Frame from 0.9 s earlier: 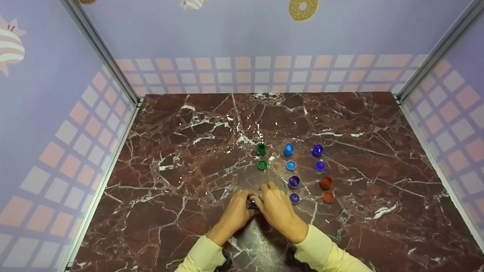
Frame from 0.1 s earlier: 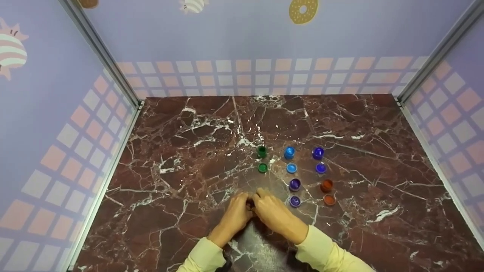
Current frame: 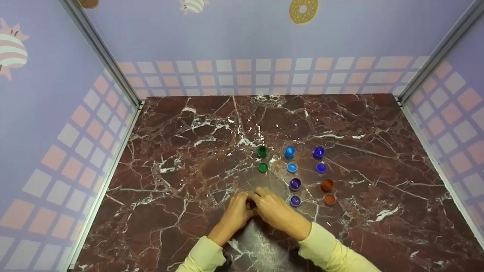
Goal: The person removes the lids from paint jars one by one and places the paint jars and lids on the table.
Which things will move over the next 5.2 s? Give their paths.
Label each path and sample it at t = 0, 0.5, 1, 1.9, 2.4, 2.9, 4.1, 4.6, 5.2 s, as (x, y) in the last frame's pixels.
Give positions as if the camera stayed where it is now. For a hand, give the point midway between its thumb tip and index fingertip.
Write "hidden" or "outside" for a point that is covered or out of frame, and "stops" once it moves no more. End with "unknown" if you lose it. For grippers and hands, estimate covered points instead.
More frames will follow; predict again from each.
right hand: (253, 201) (253, 204) (262, 184) (254, 200) (252, 202) (256, 190) (252, 198) (252, 199) (257, 202)

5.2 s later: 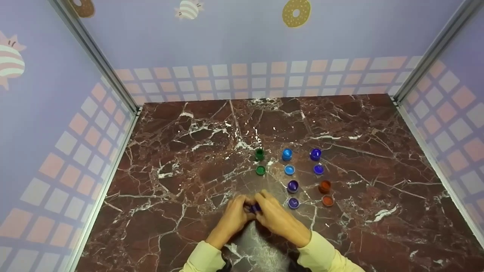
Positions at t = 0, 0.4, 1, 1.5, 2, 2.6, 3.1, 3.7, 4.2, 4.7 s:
dark blue paint jar: (250, 209) (254, 208) (254, 208) (255, 208) (255, 205) (256, 196) (259, 188) (260, 184) stops
dark blue paint jar lid: (256, 207) (263, 207) (267, 205) (271, 206) (271, 214) (269, 220) (269, 216) (264, 210) (260, 208) (259, 207)
left hand: (253, 207) (252, 206) (252, 207) (254, 206) (254, 203) (255, 193) (258, 185) stops
right hand: (255, 205) (257, 203) (262, 200) (266, 202) (267, 210) (262, 217) (263, 214) (259, 208) (256, 205) (256, 203)

